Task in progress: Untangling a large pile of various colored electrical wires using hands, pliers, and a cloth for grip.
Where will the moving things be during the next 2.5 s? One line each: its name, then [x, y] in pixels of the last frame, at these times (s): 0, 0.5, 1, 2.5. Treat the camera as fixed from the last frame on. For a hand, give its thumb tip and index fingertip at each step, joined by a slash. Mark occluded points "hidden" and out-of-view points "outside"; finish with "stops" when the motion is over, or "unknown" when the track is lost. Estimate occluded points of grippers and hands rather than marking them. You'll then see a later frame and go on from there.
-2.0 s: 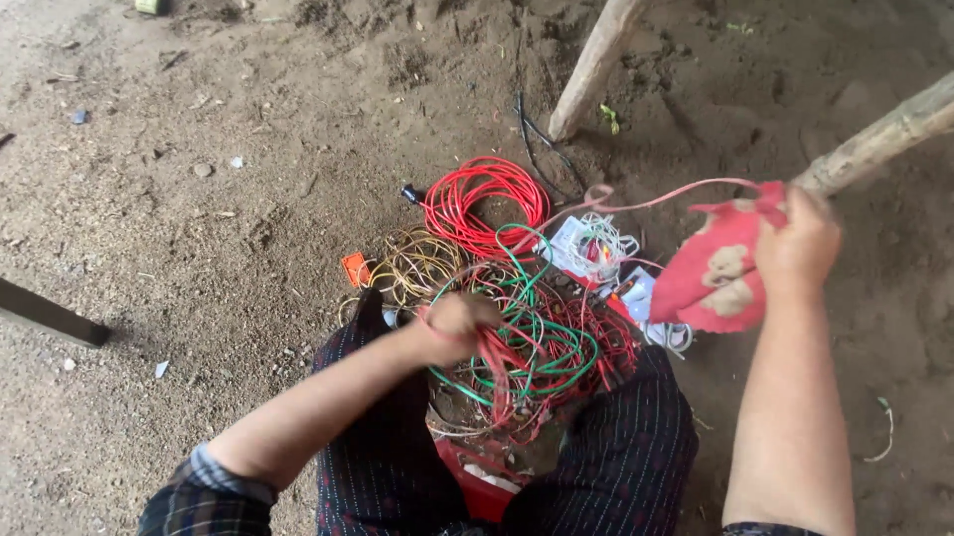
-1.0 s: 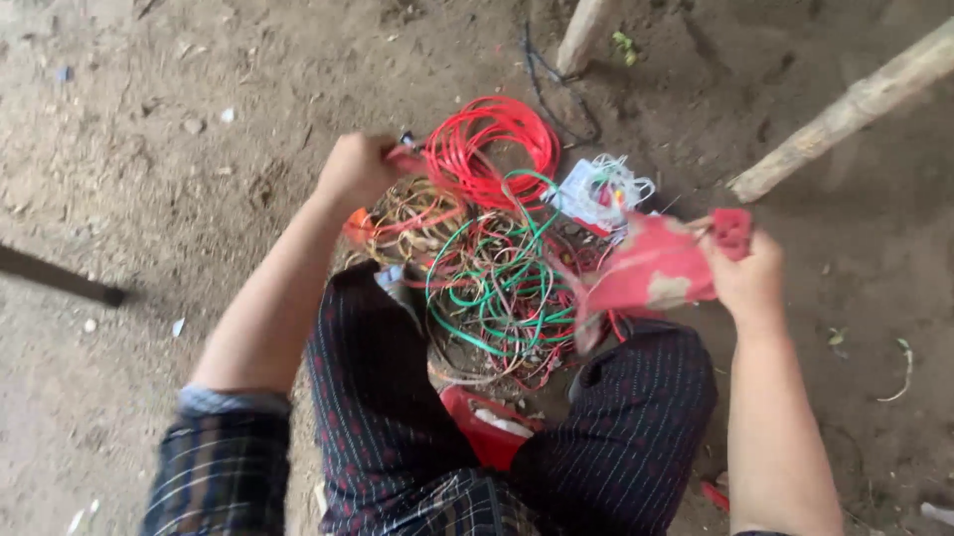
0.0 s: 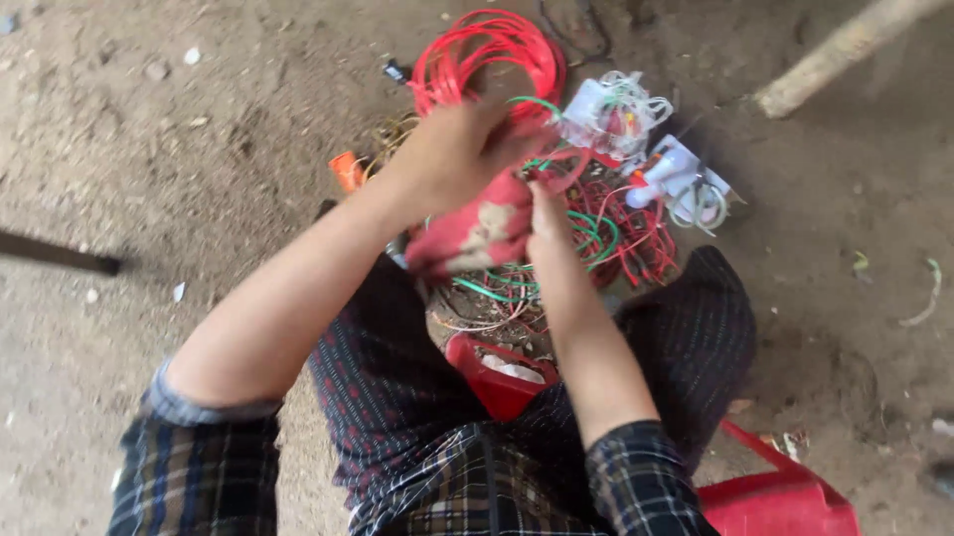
red cloth with beige patches: [477, 231] [668, 171] [729, 258] [811, 191]
thin faded red wire: [529, 149] [308, 118] [366, 96] [440, 158]
left hand: [531, 136]/[504, 143] [288, 57]/[303, 68] [342, 43]/[346, 71] [455, 105]/[462, 114]
right hand: [533, 182]/[534, 179] [701, 153]/[727, 147] [765, 223]/[760, 224] [866, 181]/[855, 186]

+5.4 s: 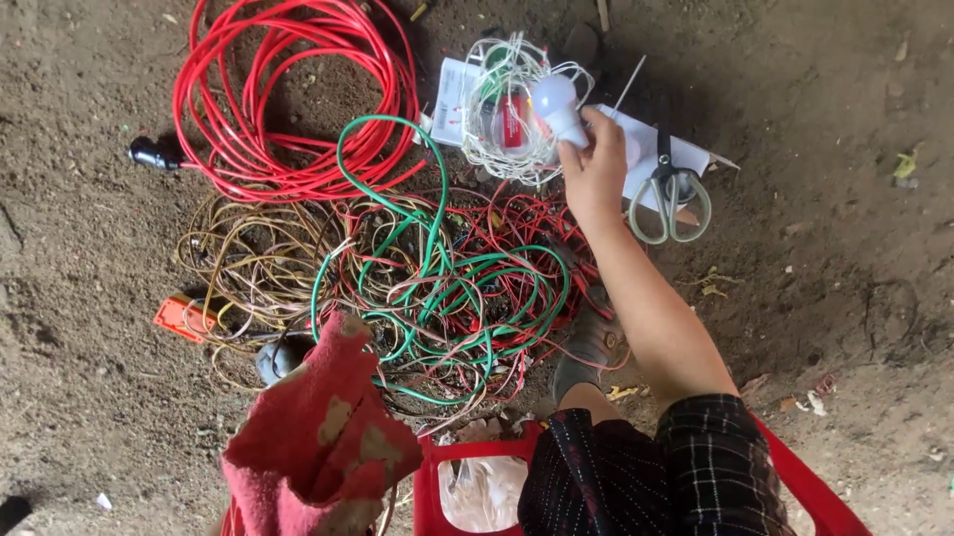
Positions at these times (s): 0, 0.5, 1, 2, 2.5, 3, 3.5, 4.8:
red cloth with beige patches: hidden [329, 497] outside outside outside [677, 447] [653, 488] outside
white light bulb: [558, 107] [539, 133] stops
right hand: [562, 142]/[587, 111] [545, 225]/[577, 193] outside outside outside [547, 412]/[525, 404] [552, 462]/[527, 445] outside/[595, 500]

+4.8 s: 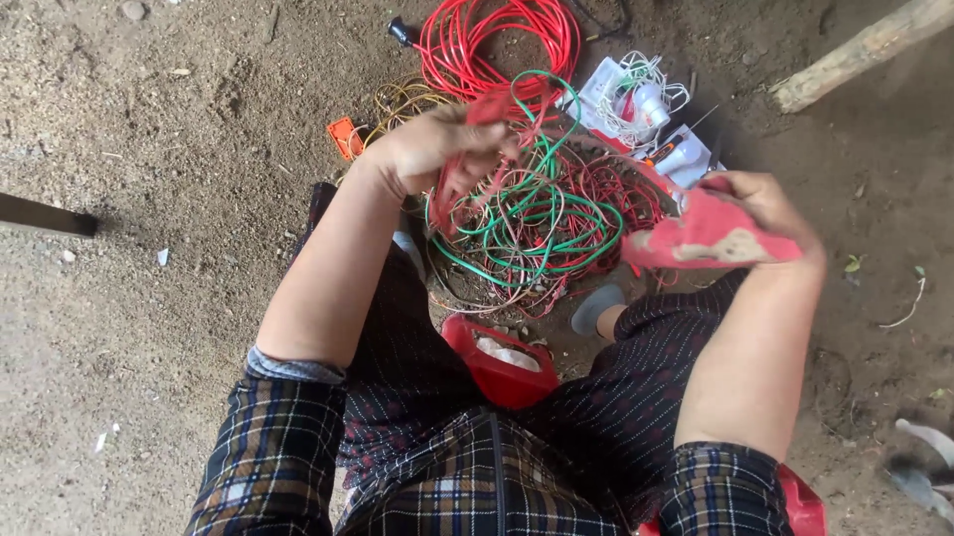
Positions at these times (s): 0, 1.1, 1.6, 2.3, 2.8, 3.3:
red cloth with beige patches: [708, 235] [641, 210] [617, 208] [611, 209] [648, 198] [679, 192]
thin faded red wire: [477, 156] [570, 172] [568, 166] [542, 197] [495, 165] [455, 162]
left hand: [502, 134]/[509, 147] [594, 201]/[579, 204] [593, 188]/[578, 200] [570, 234]/[557, 221] [529, 185]/[521, 172] [467, 173]/[466, 152]
right hand: [696, 224]/[692, 189] [676, 192]/[642, 185] [660, 207]/[609, 187] [656, 198]/[662, 209] [633, 196]/[644, 199] [703, 163]/[698, 173]

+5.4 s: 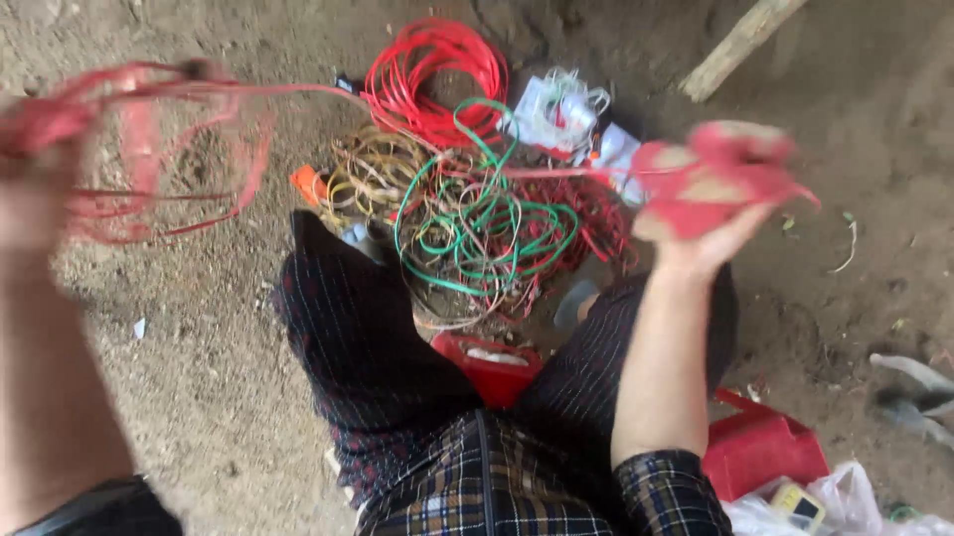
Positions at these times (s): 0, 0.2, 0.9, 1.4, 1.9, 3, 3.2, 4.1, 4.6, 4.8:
red cloth with beige patches: [713, 179] [640, 183] [697, 264] [501, 265] [571, 241] [589, 222] [617, 230] hidden hidden [575, 210]
thin faded red wire: [134, 141] [246, 101] [372, 145] [511, 213] [475, 200] [487, 228] [467, 211] [364, 134] [350, 132] [461, 135]
left hand: [121, 115]/[114, 124] [184, 85]/[177, 105] [385, 98]/[388, 105] [511, 231]/[511, 215] [488, 211]/[481, 202] [511, 216]/[510, 214] [493, 214]/[487, 200] [362, 102]/[354, 101] [386, 102]/[393, 112] [496, 149]/[494, 160]
right hand: [769, 194]/[762, 147] [690, 159]/[713, 127] [725, 257]/[724, 221] [542, 200]/[527, 213] [608, 216]/[603, 209] [652, 182]/[641, 177] [684, 199]/[671, 186] unknown

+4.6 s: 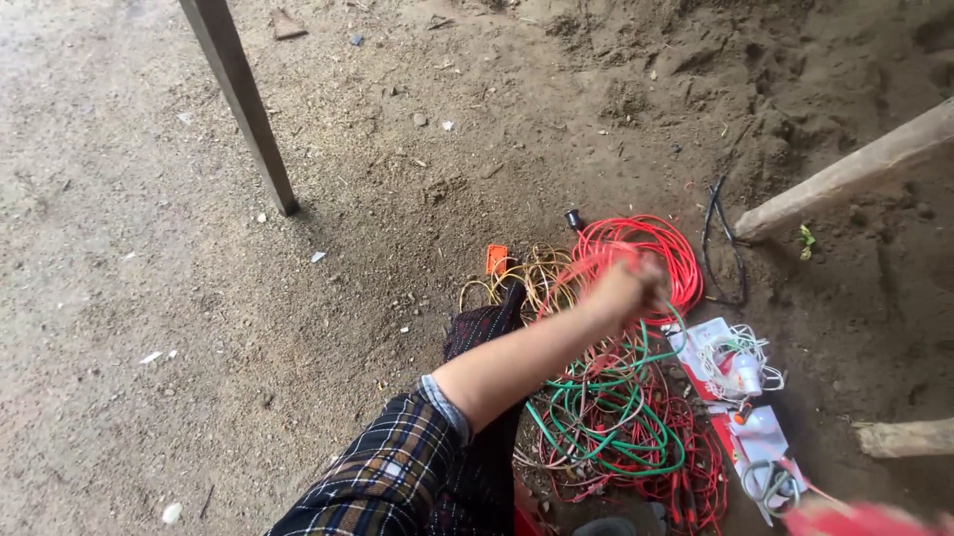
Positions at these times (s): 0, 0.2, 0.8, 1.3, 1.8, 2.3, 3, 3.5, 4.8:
red cloth with beige patches: hidden [737, 462] [686, 446] [817, 485] [741, 462] [828, 498] [813, 480] [757, 456] [747, 450]
thin faded red wire: [611, 271] [684, 331] [689, 379] [673, 336] [685, 387] [684, 378] [688, 372] [679, 382] [687, 402]
left hand: [655, 274]/[654, 282] [717, 367]/[705, 371] [712, 417]/[718, 402] [688, 358]/[678, 359] [684, 389]/[681, 392] [692, 379]/[689, 381] [697, 371]/[691, 377] [712, 382]/[707, 395] [698, 419]/[688, 419]

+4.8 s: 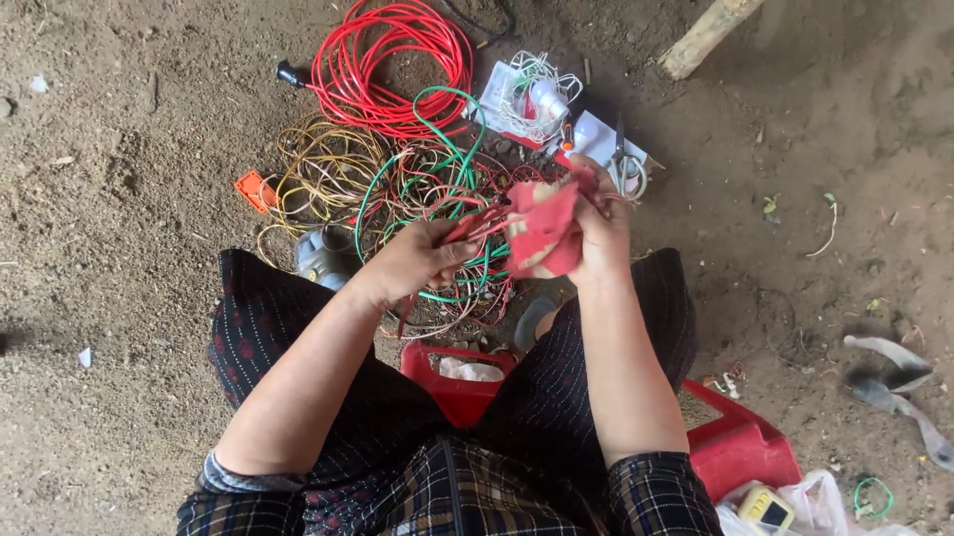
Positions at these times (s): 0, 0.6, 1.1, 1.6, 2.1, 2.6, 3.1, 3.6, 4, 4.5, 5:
red cloth with beige patches: [544, 226] [570, 219] [607, 214] [477, 280] [476, 319] [496, 306] [465, 318] [459, 323] [468, 304] [459, 302] [503, 313]
thin faded red wire: [465, 235] [445, 221] [390, 191] [402, 198] [406, 205] [413, 212] [404, 194] [393, 191] [379, 193] [407, 205] [405, 211]
left hand: [477, 251]/[476, 251] [451, 216]/[451, 223] [377, 176]/[394, 200] [400, 183]/[417, 205] [399, 202]/[419, 203] [386, 241]/[423, 224] [382, 219]/[411, 206] [375, 210]/[408, 196] [348, 205]/[382, 186] [381, 235]/[413, 224] [387, 252]/[419, 245]
right hand: [572, 195]/[582, 169] [623, 176]/[627, 158] [661, 169]/[649, 160] [467, 301]/[439, 231] [459, 300]/[421, 258] [460, 297]/[445, 286] [453, 302]/[426, 247] [447, 295]/[416, 252] [461, 280]/[443, 234] [452, 282]/[442, 241] [471, 294]/[451, 254]

